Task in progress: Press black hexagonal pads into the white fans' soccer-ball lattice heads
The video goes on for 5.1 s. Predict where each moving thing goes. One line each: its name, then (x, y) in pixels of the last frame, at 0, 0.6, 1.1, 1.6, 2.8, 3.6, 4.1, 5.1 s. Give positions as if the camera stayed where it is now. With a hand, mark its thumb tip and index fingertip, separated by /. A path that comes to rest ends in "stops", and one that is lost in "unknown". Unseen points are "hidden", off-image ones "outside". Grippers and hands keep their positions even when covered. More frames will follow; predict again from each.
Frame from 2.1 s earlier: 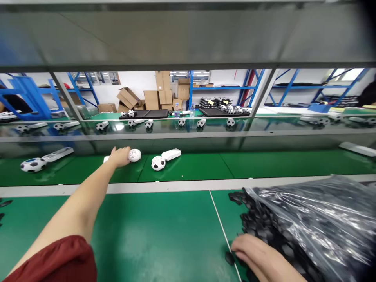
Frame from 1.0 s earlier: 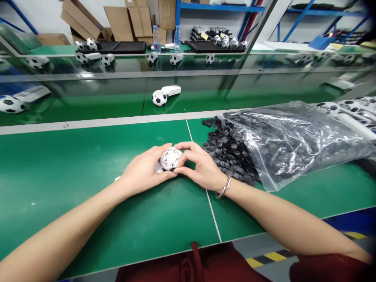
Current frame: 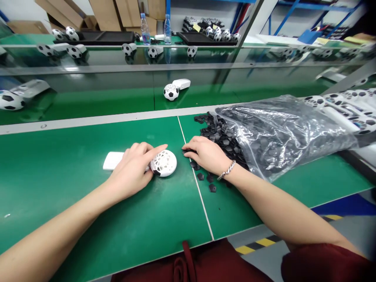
white soccer-ball handheld fan: (157, 163) (157, 160) (156, 160) (157, 160) (155, 162) (162, 156) stops
black hexagonal pad: (157, 173) (153, 168) (150, 171) (151, 171) (146, 171) hidden hidden hidden
black hexagonal pad: (185, 151) (178, 163) (166, 170) (166, 168) (160, 175) (152, 170) stops
black hexagonal pad: hidden hidden hidden hidden hidden (189, 149) (166, 173) (165, 171)
left hand: (149, 166)/(166, 146) (146, 164)/(163, 144) (171, 177)/(165, 146) (172, 173)/(167, 149) (168, 182)/(169, 155) (160, 178)/(170, 153) (170, 178)/(173, 156) (168, 174)/(174, 155)
right hand: (185, 154)/(183, 152) (180, 163)/(177, 163) (167, 171)/(167, 171) (166, 168)/(164, 152) (196, 146)/(198, 147) (195, 150)/(190, 150) (171, 171)/(167, 176) (167, 172)/(174, 159)

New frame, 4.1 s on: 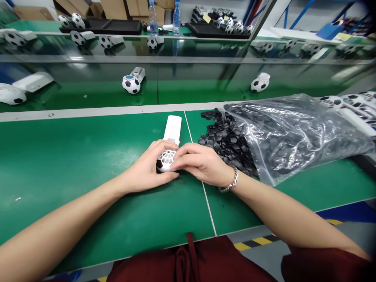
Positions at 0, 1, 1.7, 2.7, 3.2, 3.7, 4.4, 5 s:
white soccer-ball handheld fan: (169, 152) (171, 152) (170, 149) (175, 147) (172, 151) (169, 154) stops
black hexagonal pad: (172, 168) (171, 165) (169, 163) (155, 164) (157, 164) (156, 163) (157, 166) (158, 166)
black hexagonal pad: hidden hidden (201, 139) (180, 157) (177, 155) (170, 165) stops
left hand: (175, 172)/(180, 151) (174, 169)/(181, 150) (174, 167)/(175, 150) (174, 163)/(176, 157) (175, 168)/(171, 148) (172, 169)/(174, 149) stops
right hand: (178, 166)/(173, 170) (173, 166)/(180, 154) (202, 136)/(201, 138) (185, 157)/(182, 158) (186, 159)/(175, 157) (175, 165)/(170, 166) (176, 167)/(173, 171) (172, 167)/(176, 162)

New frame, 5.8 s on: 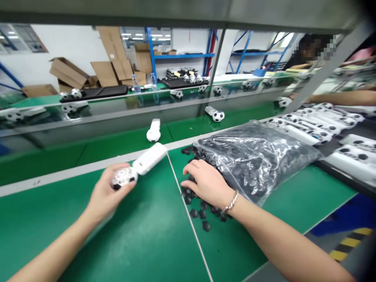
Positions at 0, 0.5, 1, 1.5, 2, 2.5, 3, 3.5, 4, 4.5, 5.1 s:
white soccer-ball handheld fan: (135, 169) (190, 151) (234, 136) stops
white soccer-ball handheld fan: (154, 132) (154, 132) (164, 133) (152, 197) (162, 192) (159, 193) (159, 192) (153, 194) stops
black hexagonal pad: hidden hidden hidden (179, 182) (173, 193) (164, 207) (162, 205) (159, 205) (152, 206) (149, 207) (148, 208)
black hexagonal pad: hidden hidden hidden hidden hidden hidden hidden hidden (182, 196) (167, 206) (163, 205)
left hand: (133, 179)/(129, 167) (159, 137)/(155, 122) (173, 139)/(173, 132) (142, 230)/(160, 196) (168, 218)/(159, 190) (164, 209)/(160, 180) (164, 206)/(160, 181) (153, 205)/(157, 181) (145, 202)/(160, 181) (169, 211)/(161, 183) (166, 207)/(161, 185)
right hand: (180, 187)/(183, 179) (192, 182)/(189, 183) (192, 176)/(188, 178) (181, 182)/(179, 183) (175, 194)/(175, 195) (165, 209)/(168, 207) (163, 207)/(168, 190) (186, 184)/(185, 186) (187, 190)/(186, 193) (168, 205)/(168, 207) (165, 204)/(169, 200)

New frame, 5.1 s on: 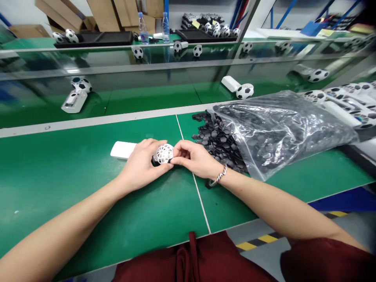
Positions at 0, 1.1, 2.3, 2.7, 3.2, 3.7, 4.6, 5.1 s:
white soccer-ball handheld fan: (159, 154) (161, 152) (163, 152) (163, 153) (164, 154) (163, 153) (166, 152) (169, 157)
black hexagonal pad: (169, 161) (157, 169) (155, 167) (156, 168) (157, 169) (156, 167) hidden hidden
black hexagonal pad: hidden (189, 137) (175, 154) (169, 170) (170, 169) (168, 166) (160, 168) (155, 170)
black hexagonal pad: hidden hidden hidden hidden hidden hidden (191, 161) (175, 162)
left hand: (173, 163)/(169, 144) (171, 174)/(174, 155) (174, 173)/(173, 155) (173, 176)/(176, 157) (172, 174)/(177, 159) (170, 171)/(176, 158) (165, 172)/(172, 152) (160, 174)/(175, 157)
right hand: (171, 161)/(176, 157) (192, 138)/(190, 138) (177, 159)/(173, 154) (171, 172)/(171, 171) (171, 171)/(175, 169) (170, 168)/(176, 164) (190, 164)/(192, 162) (178, 164)/(175, 165)

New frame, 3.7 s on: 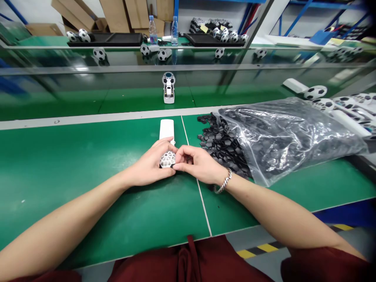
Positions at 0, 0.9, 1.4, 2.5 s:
black hexagonal pad: (172, 166) (164, 167) (159, 169) (163, 168)
black hexagonal pad: hidden (194, 162) (179, 163) (175, 165)
left hand: (174, 171)/(180, 159) (169, 172)/(176, 152) (163, 173)/(179, 158) (173, 168)/(177, 156)
right hand: (174, 168)/(180, 164) (193, 166)/(195, 163) (181, 164)/(179, 165) (173, 166)/(178, 157)

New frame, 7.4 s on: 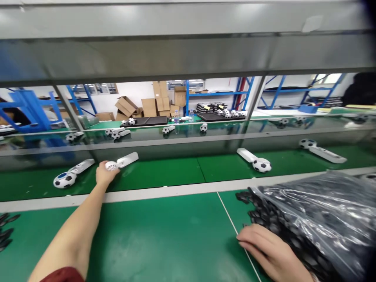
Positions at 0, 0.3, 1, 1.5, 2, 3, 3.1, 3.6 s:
white soccer-ball handheld fan: (118, 164) (120, 162) (210, 254) (229, 277) (232, 273) (223, 270) stops
black hexagonal pad: hidden (240, 239) (251, 271) outside outside (217, 280) stops
black hexagonal pad: hidden hidden hidden hidden hidden (262, 249) (254, 257) outside
left hand: (118, 167)/(109, 163) (128, 158)/(117, 146) (219, 260)/(208, 216) outside/(223, 239) outside/(228, 246) outside/(227, 243) outside/(227, 244) outside/(227, 244)
right hand: (243, 243)/(237, 241) (247, 243)/(239, 242) (255, 274)/(254, 276) outside (243, 281)/(234, 248) (262, 249)/(269, 255) (257, 259)/(257, 259) outside

